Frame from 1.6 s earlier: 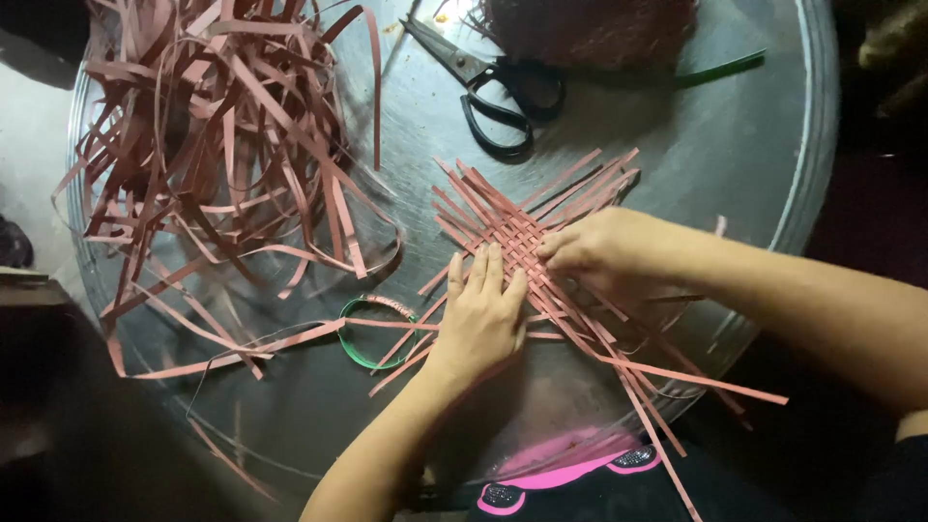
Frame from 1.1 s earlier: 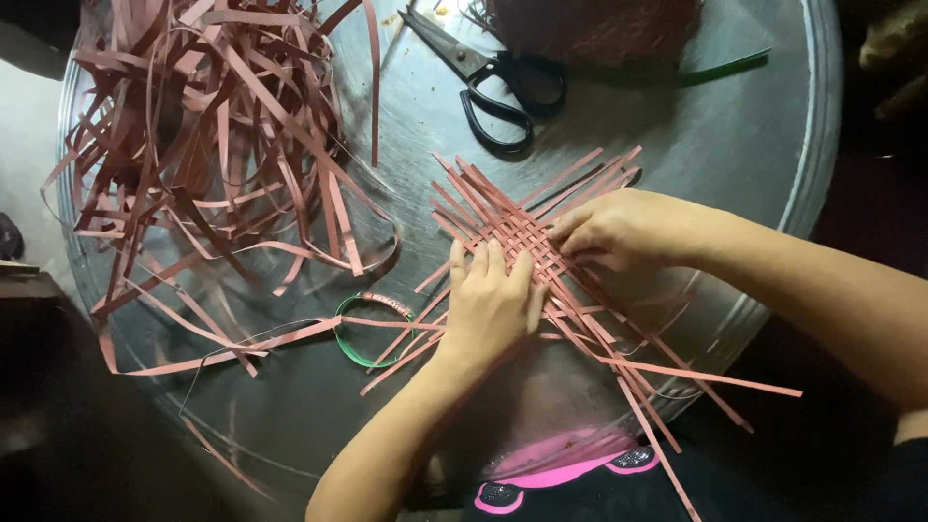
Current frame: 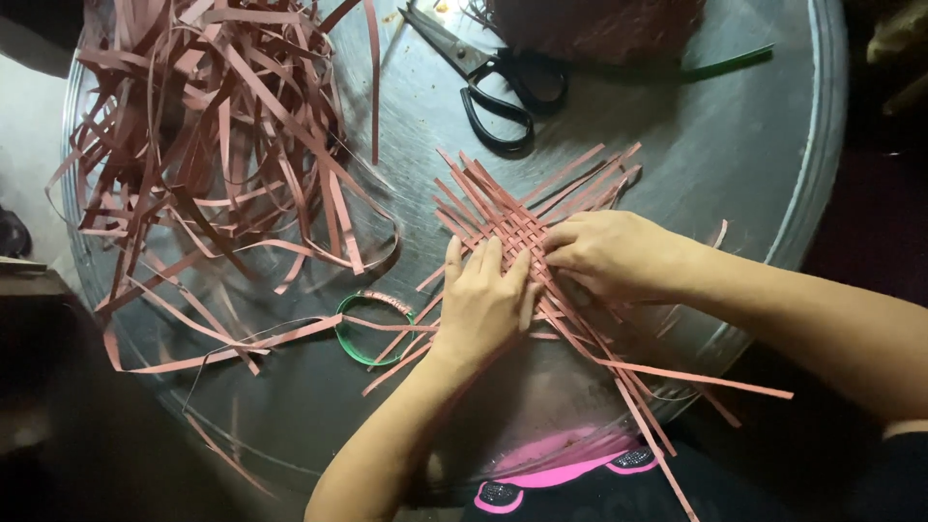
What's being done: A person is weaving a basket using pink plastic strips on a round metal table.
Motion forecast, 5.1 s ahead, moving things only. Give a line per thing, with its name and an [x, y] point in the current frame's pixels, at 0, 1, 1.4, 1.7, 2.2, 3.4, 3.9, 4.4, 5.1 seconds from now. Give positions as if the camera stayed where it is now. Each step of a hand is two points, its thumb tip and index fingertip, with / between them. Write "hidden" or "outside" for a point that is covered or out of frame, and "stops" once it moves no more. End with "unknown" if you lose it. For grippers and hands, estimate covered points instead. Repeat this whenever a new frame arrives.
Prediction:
pink woven strip lattice: [525, 245] [526, 242] [532, 240] [534, 248] [540, 245] [539, 274] [485, 258] [440, 177] [545, 89]
left hand: [540, 282]/[525, 251] [537, 285]/[526, 253] [541, 285]/[536, 242] [534, 292]/[530, 239] [540, 294]/[532, 239] [546, 405]/[547, 381] [549, 385]/[547, 359] [413, 245]/[435, 221] [408, 229]/[411, 213]
right hand: [560, 272]/[554, 267] [561, 267]/[552, 262] [561, 268]/[560, 252] [557, 274]/[560, 253] [551, 276]/[561, 257] [660, 247]/[626, 240] [526, 261]/[526, 270] [500, 230]/[502, 213] [541, 87]/[532, 91]

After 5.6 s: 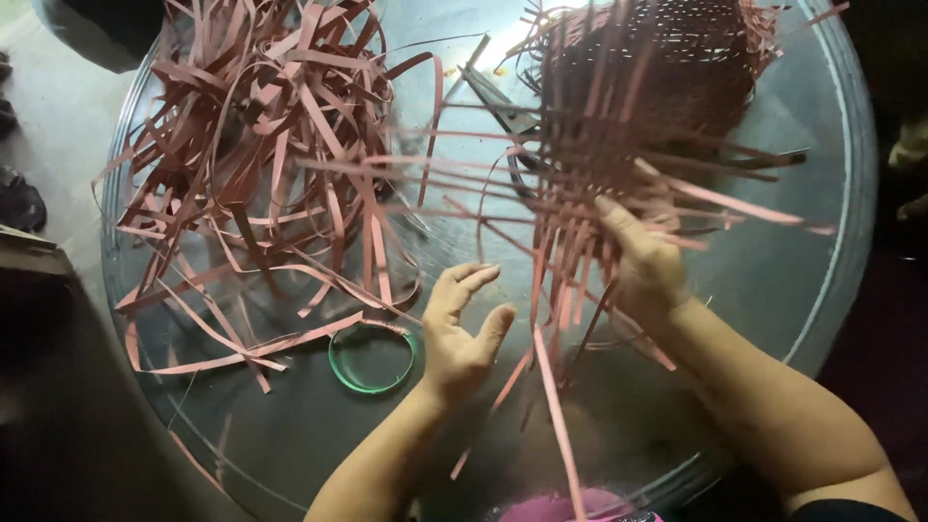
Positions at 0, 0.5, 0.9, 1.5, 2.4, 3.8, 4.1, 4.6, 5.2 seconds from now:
pink woven strip lattice: [594, 188] [513, 249] [517, 243] [467, 247] [537, 289] [525, 283] [525, 284] [533, 285] [549, 290]
left hand: [514, 309]/[496, 272] [477, 257]/[446, 214] [478, 263]/[441, 223] [435, 244]/[414, 231] [521, 288]/[507, 265] [501, 273]/[489, 245] [506, 275]/[491, 256] [521, 265]/[505, 258] [544, 273]/[515, 261]
right hand: [606, 197]/[599, 227] [533, 257]/[537, 264] [560, 222]/[561, 191] [575, 338]/[580, 319] [522, 262]/[527, 234] [522, 291]/[525, 247] [524, 293]/[529, 251] [527, 289]/[549, 248] [546, 302]/[560, 248]

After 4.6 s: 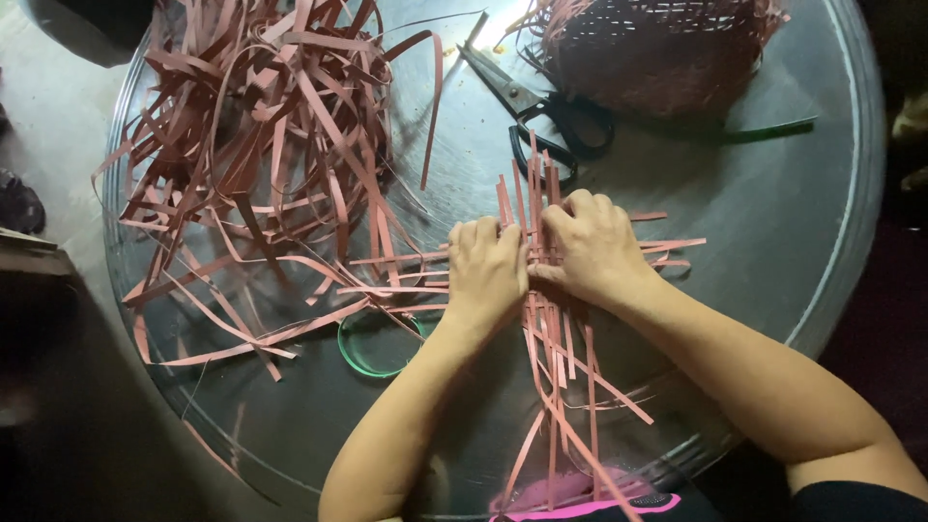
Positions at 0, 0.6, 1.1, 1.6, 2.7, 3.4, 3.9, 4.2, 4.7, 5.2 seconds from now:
pink woven strip lattice: [539, 267] [556, 271] [557, 269] [557, 270] [561, 277] [567, 276] [571, 271] [569, 270] [562, 269] [551, 276]
left hand: [527, 246]/[510, 240] [551, 253]/[522, 243] [550, 257]/[523, 245] [550, 254]/[526, 253] [546, 260]/[527, 258] [549, 266]/[529, 264] [549, 267]/[529, 263] [547, 266]/[528, 263] [526, 249]/[486, 216] [519, 253]/[534, 226]
right hand: [533, 271]/[555, 228] [553, 283]/[566, 228] [558, 276]/[567, 232] [574, 271]/[569, 236] [564, 254]/[559, 236] [567, 254]/[564, 232] [551, 216]/[562, 197] [546, 236]/[551, 231] [548, 234]/[550, 238] [554, 244]/[551, 242]

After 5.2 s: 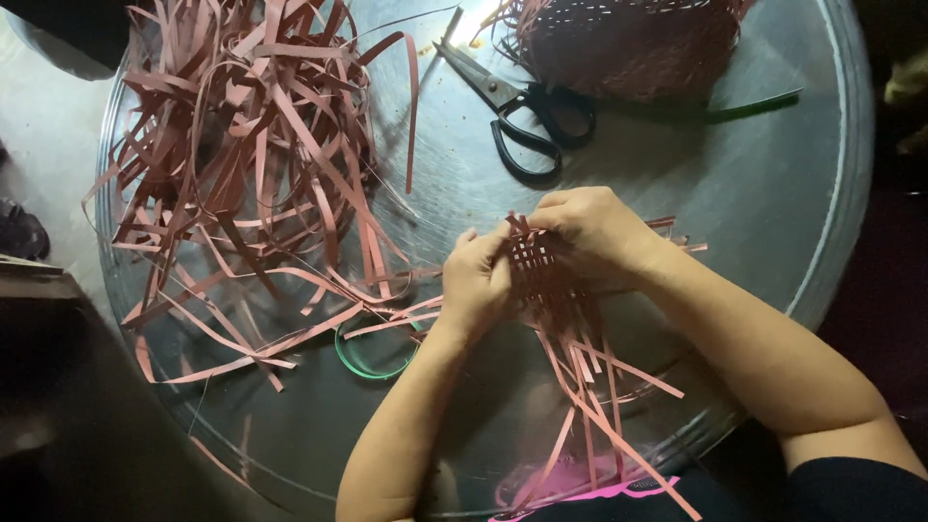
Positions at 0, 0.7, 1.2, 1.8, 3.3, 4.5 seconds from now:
pink woven strip lattice: [539, 270] [538, 272] [540, 277] [539, 281] [460, 245] [490, 255]
left hand: [505, 248]/[519, 220] [508, 254]/[519, 241] [516, 254]/[537, 246] [519, 252]/[531, 248] [390, 218]/[401, 244] [436, 222]/[444, 229]
right hand: [539, 237]/[536, 236] [537, 246]/[529, 238] [533, 244]/[542, 233] [539, 248]/[533, 240] [559, 190]/[550, 186] [534, 223]/[541, 192]

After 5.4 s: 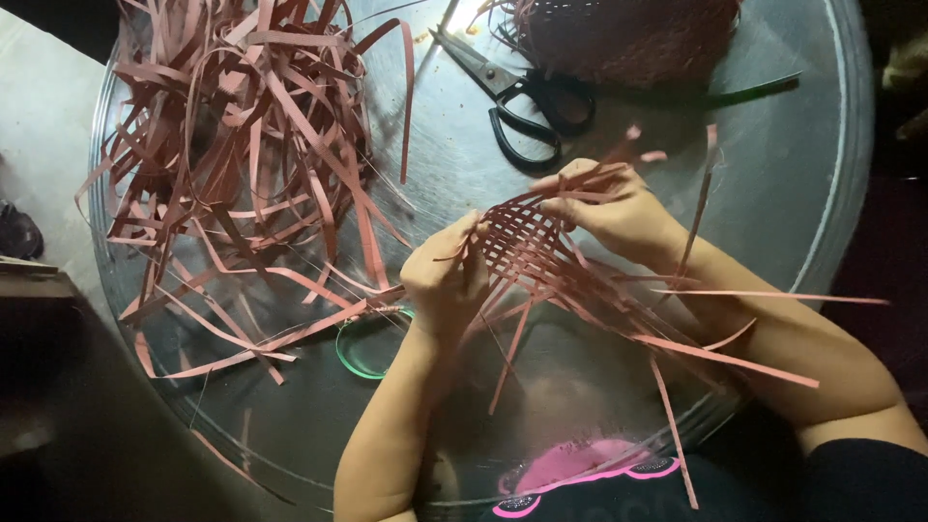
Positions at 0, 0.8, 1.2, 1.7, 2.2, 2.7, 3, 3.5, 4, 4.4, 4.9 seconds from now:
pink woven strip lattice: [522, 244] [534, 288] [538, 288] [541, 284] [547, 287] [547, 289] [540, 287] [531, 311] [545, 283] [525, 274] [534, 266]
left hand: [477, 229]/[480, 215] [512, 263]/[507, 258] [511, 273]/[506, 269] [527, 260]/[535, 258] [540, 266]/[550, 269] [531, 258]/[542, 265] [536, 266]/[546, 266] [538, 275]/[543, 275] [534, 244]/[540, 253] [507, 238]/[511, 242] [510, 235]/[513, 245]
right hand: [530, 202]/[542, 207] [526, 256]/[533, 264] [525, 260]/[532, 259] [543, 241]/[535, 254] [534, 245]/[539, 253] [532, 255]/[517, 237] [537, 243]/[519, 248] [532, 286]/[528, 282] [525, 242]/[527, 229] [535, 217]/[541, 184] [532, 233]/[531, 212]

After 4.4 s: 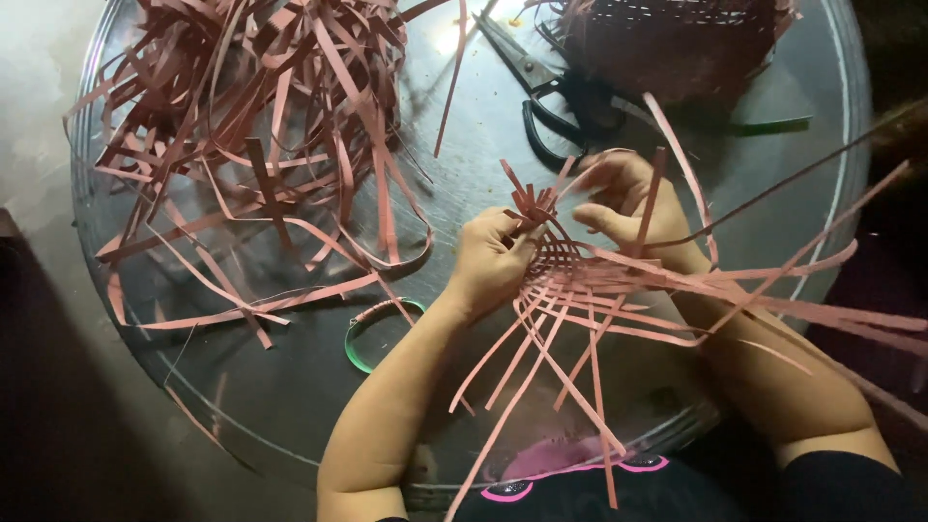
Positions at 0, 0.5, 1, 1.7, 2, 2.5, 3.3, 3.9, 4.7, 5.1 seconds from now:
pink woven strip lattice: [554, 261] [561, 255] [563, 264] [572, 266] [568, 263] [591, 271] [540, 237] [507, 207] [488, 202] [475, 197]
left hand: [541, 224]/[544, 229] [544, 222]/[544, 233] [537, 234]/[544, 234] [563, 258]/[569, 234] [571, 276]/[584, 264] [595, 293]/[611, 285] [508, 186]/[518, 197] [460, 176]/[460, 177] [444, 170]/[440, 170] [428, 171]/[426, 172]
right hand: [571, 207]/[578, 177] [564, 223]/[563, 204] [563, 231]/[551, 226] [577, 236]/[573, 238] [601, 280]/[601, 277] [632, 288]/[621, 300] [575, 206]/[566, 188] [569, 241]/[567, 227] [549, 248]/[543, 232] [541, 239]/[546, 242]

